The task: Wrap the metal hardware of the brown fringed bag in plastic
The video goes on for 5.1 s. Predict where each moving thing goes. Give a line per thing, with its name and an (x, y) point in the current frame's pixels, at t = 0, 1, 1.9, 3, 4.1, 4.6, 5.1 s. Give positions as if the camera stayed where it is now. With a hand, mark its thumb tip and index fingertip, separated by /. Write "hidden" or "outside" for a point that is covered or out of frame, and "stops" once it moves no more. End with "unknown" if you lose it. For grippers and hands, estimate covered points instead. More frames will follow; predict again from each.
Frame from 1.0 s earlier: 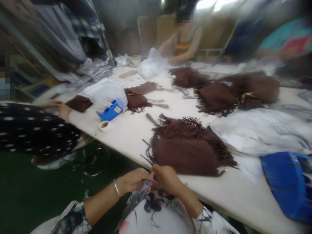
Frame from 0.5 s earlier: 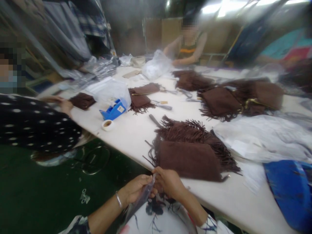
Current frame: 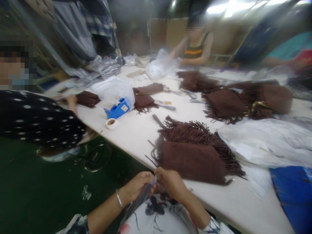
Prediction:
brown fringed bag: (193, 162) (193, 162) (193, 162) (193, 162) (184, 164) (232, 158) outside
brown fringed bag: (190, 135) (190, 135) (190, 135) (190, 135) (190, 135) (190, 135) (201, 145)
clear plastic sleeve: (142, 194) (142, 194) (140, 189) (138, 186) (169, 188) (264, 193) outside
left hand: (155, 178)/(153, 181) (156, 178)/(154, 180) (144, 183)/(146, 189) (121, 207)/(128, 202) (166, 181)/(164, 186) unknown
right hand: (160, 178)/(156, 174) (160, 177)/(157, 178) (166, 171)/(161, 163) (164, 170)/(160, 166) (189, 186)/(186, 193) (291, 171)/(268, 154) outside/(310, 142)

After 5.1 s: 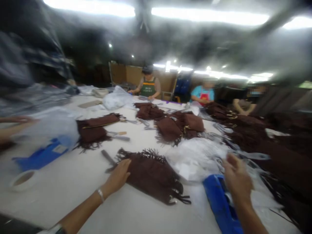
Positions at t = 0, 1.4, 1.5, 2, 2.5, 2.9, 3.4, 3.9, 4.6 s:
brown fringed bag: (149, 177) (144, 170) (145, 170) (142, 172) stops
clear plastic sleeve: hidden hidden hidden (195, 214) (164, 220) outside outside outside outside
left hand: (129, 173)/(133, 164) (135, 176)/(139, 165) (135, 175)/(138, 165) (176, 215)/(181, 195) (161, 224)/(157, 223) outside outside outside outside
right hand: (206, 161)/(204, 156) (201, 216)/(200, 206) (205, 217)/(202, 211) (199, 217)/(197, 226) (173, 218)/(169, 215) (137, 224)/outside outside outside outside

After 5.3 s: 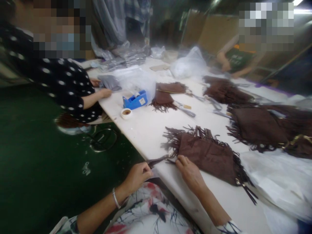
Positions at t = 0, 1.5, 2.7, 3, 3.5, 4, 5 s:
brown fringed bag: (207, 157) (200, 166) (196, 168) (196, 167) (195, 168) (187, 172) (186, 172)
clear plastic sleeve: (153, 175) (156, 183) (164, 193) (165, 193) (165, 196) (152, 195) (154, 193)
left hand: (152, 173)/(150, 175) (153, 181)/(153, 184) (163, 182)/(164, 187) (166, 183)/(168, 187) (171, 183)/(169, 190) (158, 182)/(156, 189) (159, 185)/(157, 183)
right hand: (182, 166)/(176, 164) (172, 184)/(168, 185) (176, 192)/(170, 185) (173, 195)/(169, 188) (172, 188)/(169, 189) (161, 187)/(158, 194) (162, 188)/(160, 190)

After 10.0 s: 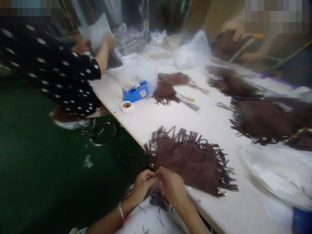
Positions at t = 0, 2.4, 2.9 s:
left hand: (158, 178)/(156, 177) (155, 185)/(155, 180) (151, 176)/(153, 179)
right hand: (163, 176)/(158, 177) (158, 184)/(155, 181) (158, 185)/(155, 182)

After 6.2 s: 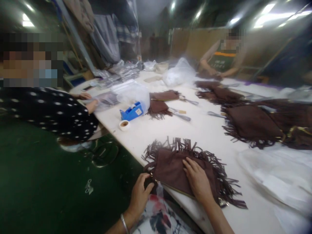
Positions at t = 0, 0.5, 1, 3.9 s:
brown fringed bag: (185, 172) (183, 168) (189, 159) (249, 100)
left hand: (151, 182)/(151, 177) (154, 181)/(153, 182) (160, 168)/(164, 160) (186, 167)/(184, 161)
right hand: (186, 170)/(184, 161) (193, 158)/(191, 153) (199, 149)/(199, 149) (297, 206)/(293, 200)

